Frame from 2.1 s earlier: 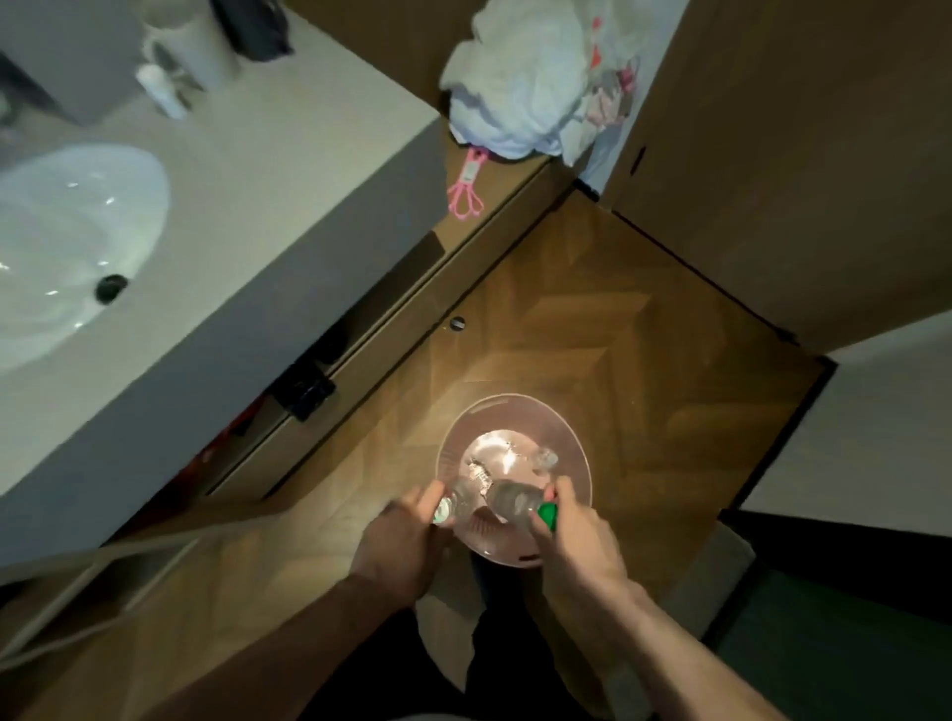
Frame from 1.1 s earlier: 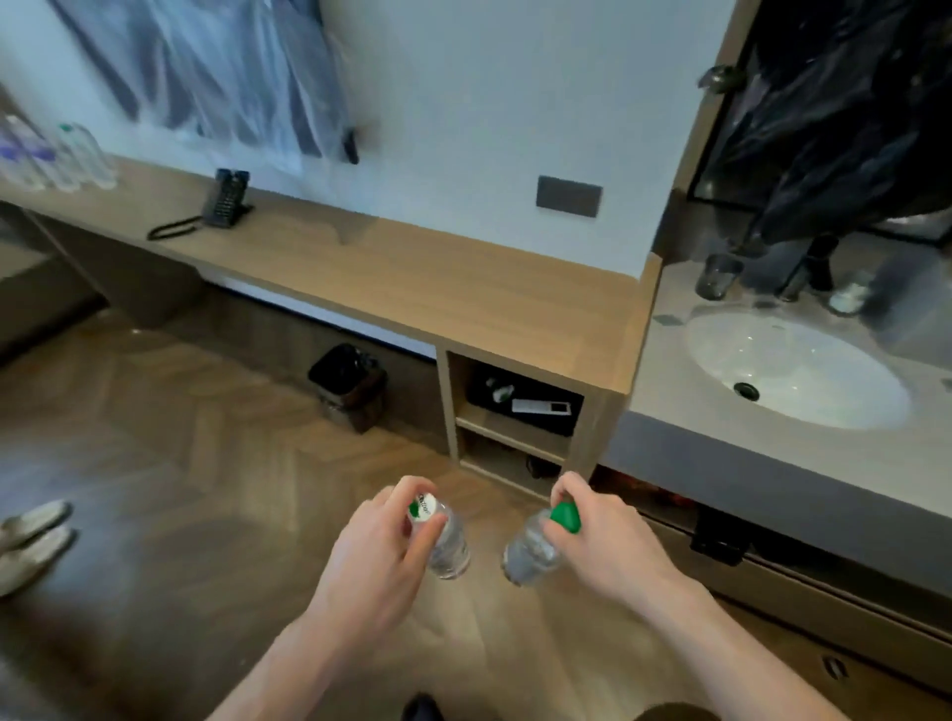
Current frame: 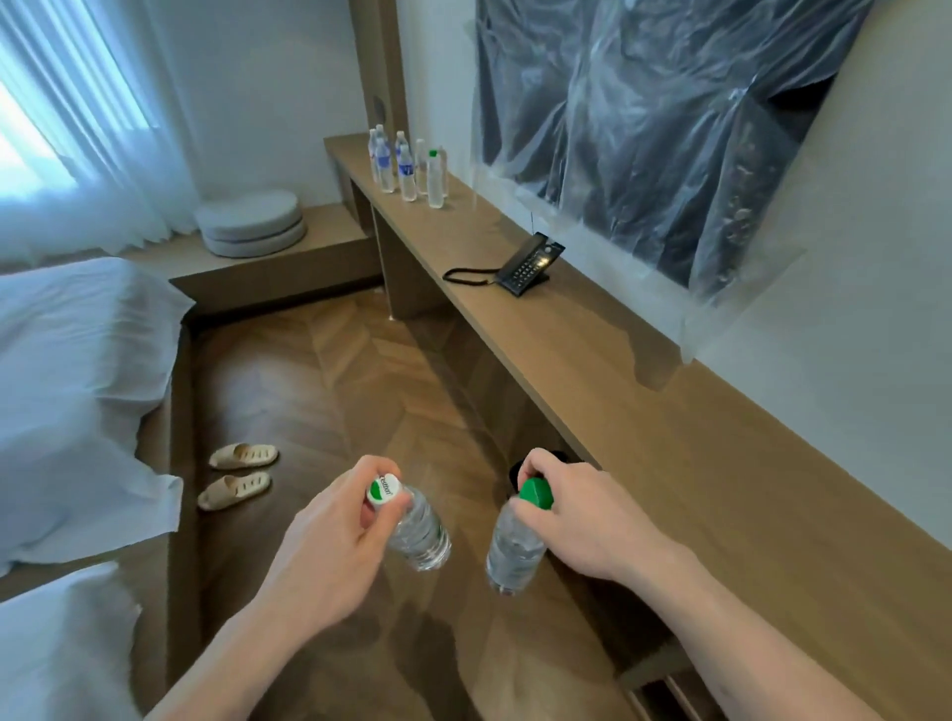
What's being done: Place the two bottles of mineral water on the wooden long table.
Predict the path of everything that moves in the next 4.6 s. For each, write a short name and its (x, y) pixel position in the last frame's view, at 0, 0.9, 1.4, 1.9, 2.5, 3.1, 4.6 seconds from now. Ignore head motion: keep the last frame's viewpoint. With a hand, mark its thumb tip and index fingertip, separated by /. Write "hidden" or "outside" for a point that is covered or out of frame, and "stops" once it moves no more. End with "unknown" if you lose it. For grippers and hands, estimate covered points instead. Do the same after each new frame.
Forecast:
water bottle with white-and-green cap: (415, 526) (291, 259) (320, 183) (302, 156) (283, 112) (316, 86) (361, 125)
water bottle with green cap: (518, 540) (375, 274) (385, 198) (360, 168) (336, 114) (362, 71) (395, 132)
left hand: (404, 495)/(397, 487) (294, 239)/(293, 235) (314, 174)/(311, 171) (300, 143)/(298, 145) (284, 96)/(283, 98) (314, 74)/(313, 75) (364, 122)/(364, 122)
right hand: (513, 498)/(527, 494) (377, 246)/(392, 249) (378, 183)/(390, 184) (356, 154)/(365, 153) (337, 96)/(345, 99) (363, 52)/(369, 56) (398, 125)/(404, 127)

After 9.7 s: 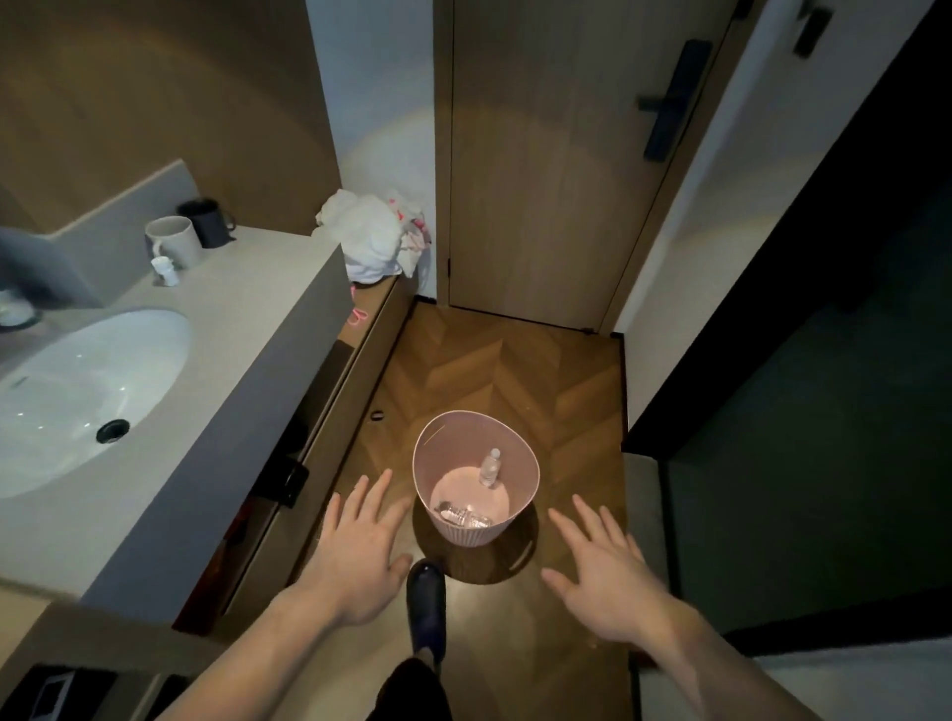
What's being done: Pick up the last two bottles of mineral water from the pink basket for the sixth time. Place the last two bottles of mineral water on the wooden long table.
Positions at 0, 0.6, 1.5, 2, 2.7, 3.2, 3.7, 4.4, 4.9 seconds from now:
clear water bottle with white cap: (463, 516) (463, 516) (463, 516) (454, 486) (433, 420) (376, 481) outside hidden hidden
clear ribbed water bottle with white cap: (489, 467) (489, 467) (489, 467) (494, 467) (473, 405) (430, 436) outside hidden hidden
left hand: (419, 543)/(416, 483) (444, 436)/(446, 410) unknown
right hand: (540, 557)/(553, 494) (505, 428)/(510, 397) unknown

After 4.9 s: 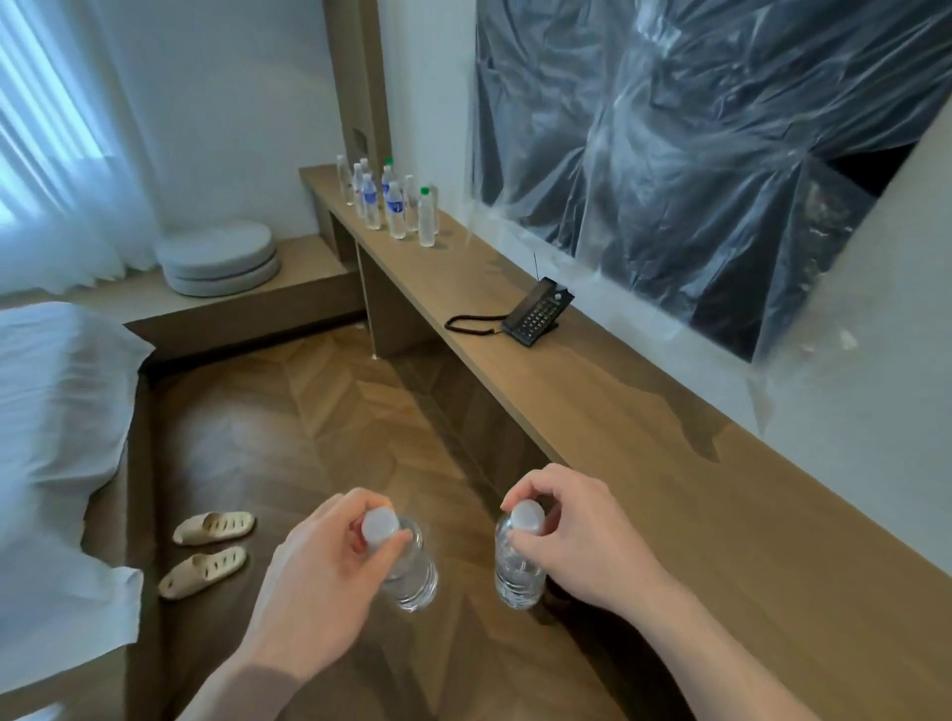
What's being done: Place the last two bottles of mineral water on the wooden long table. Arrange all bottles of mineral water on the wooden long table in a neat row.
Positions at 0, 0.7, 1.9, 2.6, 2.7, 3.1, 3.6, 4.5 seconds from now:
clear water bottle with white cap: (402, 560) (314, 359) (356, 240) (396, 244) (401, 246) (412, 249) (411, 235) (400, 238)
clear ribbed water bottle with white cap: (521, 556) (371, 335) (375, 205) (391, 201) (395, 202) (402, 206) (394, 200) (384, 170)
left hand: (407, 535)/(389, 520) (293, 290)/(288, 287) (345, 179)/(345, 176) (385, 191)/(387, 189) (389, 192)/(392, 190) (397, 195)/(402, 195) (377, 182)/(393, 177) (363, 155)/(369, 154)
right hand: (514, 532)/(512, 518) (367, 305)/(368, 293) (374, 191)/(375, 183) (393, 194)/(394, 186) (398, 196)/(399, 188) (405, 205)/(406, 197) (396, 197)/(407, 194) (376, 158)/(387, 154)

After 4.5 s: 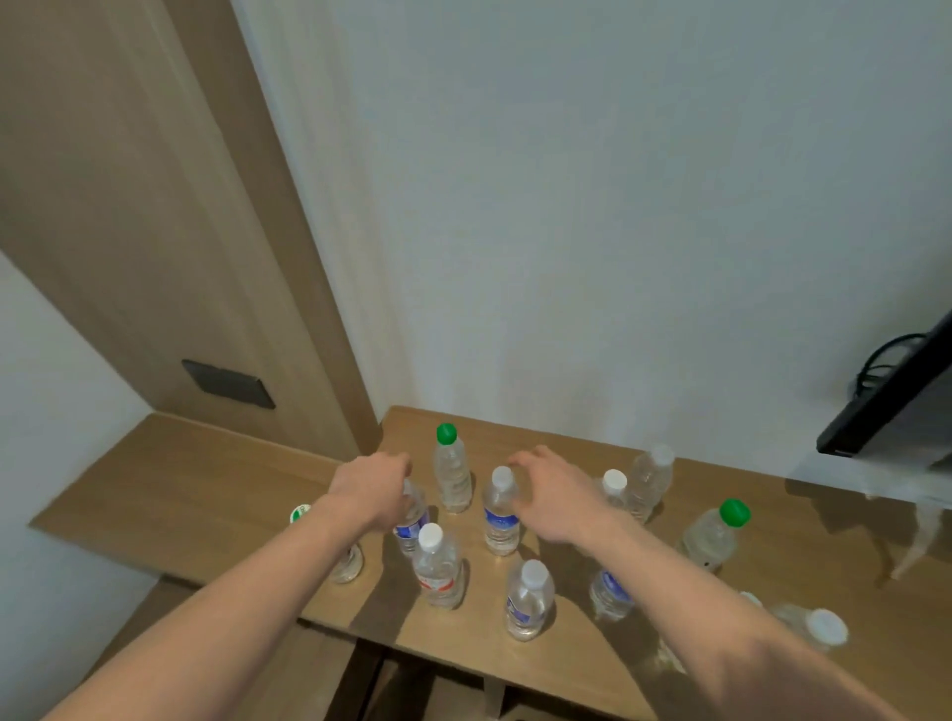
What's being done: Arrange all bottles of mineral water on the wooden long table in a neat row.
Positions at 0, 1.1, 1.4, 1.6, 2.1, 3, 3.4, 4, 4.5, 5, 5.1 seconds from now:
blue-label water bottle: (409, 519) (424, 419) (428, 405) (431, 403) (428, 400) (420, 391) stops
blue-label water bottle: (503, 511) (500, 432) (472, 409) (455, 403) (447, 392) (461, 400) stops
blue-label water bottle: (528, 599) (528, 599) (528, 599) (528, 599) (528, 599) (528, 599) (529, 599) (538, 524) (513, 417) (489, 408) (486, 409)
blue-label water bottle: (611, 592) (611, 592) (611, 592) (611, 592) (611, 592) (611, 592) (623, 579) (623, 568) (574, 465) (541, 420) (535, 416)
left hand: (413, 490)/(408, 465) (412, 374)/(409, 363) (417, 367)/(418, 355) (416, 367)/(418, 356) (422, 356)/(423, 340) (602, 528)/(609, 502) (552, 587)/(547, 554) (560, 479)/(540, 466) (527, 375)/(520, 359) (490, 370)/(491, 359) (486, 372)/(486, 360)
right hand: (508, 495)/(503, 453) (498, 395)/(515, 389) (467, 376)/(484, 370) (450, 371)/(466, 364) (442, 363)/(460, 347) (706, 569)/(700, 532) (650, 565)/(641, 541) (627, 530)/(635, 521) (577, 413)/(592, 407) (543, 378)/(550, 372) (534, 376)/(542, 371)

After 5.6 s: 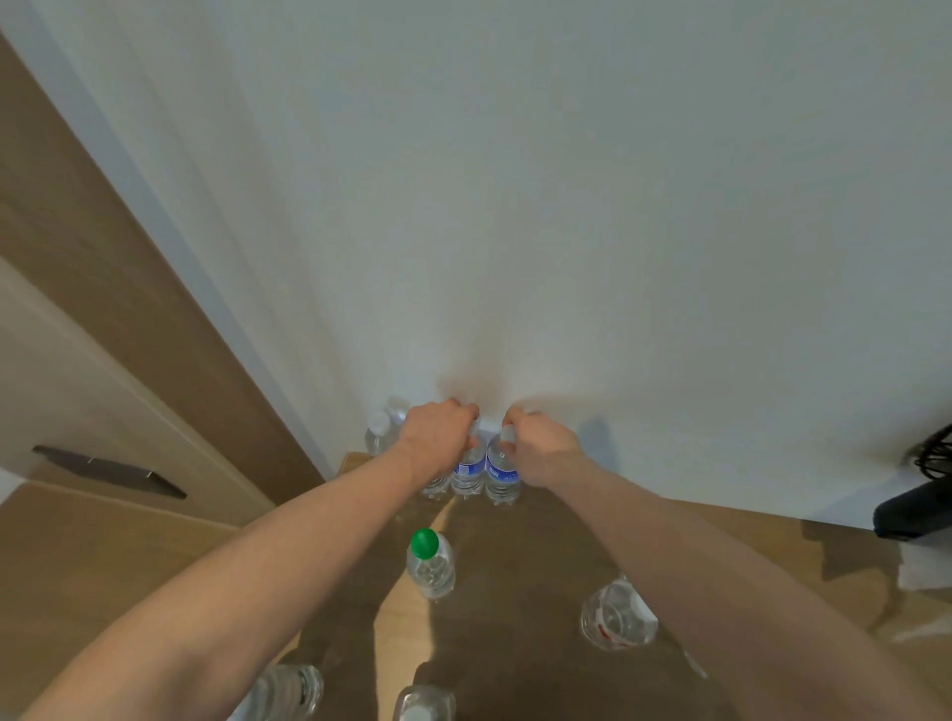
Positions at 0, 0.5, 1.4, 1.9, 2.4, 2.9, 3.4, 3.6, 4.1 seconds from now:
red-label water bottle: (424, 705) (424, 705) (424, 705) (424, 705) (424, 705) (449, 720) (546, 527) (553, 496) (551, 474)
red-label water bottle: (617, 615) (617, 615) (617, 615) (624, 647) (612, 680) (610, 666) (611, 528) (611, 499) (592, 481)
left hand: (470, 432)/(467, 412) (454, 510)/(456, 478) (663, 633)/(677, 583) (663, 675)/(660, 644) (596, 716)/(583, 651) (476, 707)/(458, 676) (551, 511)/(560, 484) (557, 471)/(569, 445) (538, 457)/(567, 432)
right hand: (502, 438)/(511, 425) (579, 514)/(567, 480) outside outside/(757, 679) outside/(633, 674) (617, 658)/(642, 641) (622, 504)/(640, 482) (624, 472)/(639, 449) (603, 453)/(622, 439)

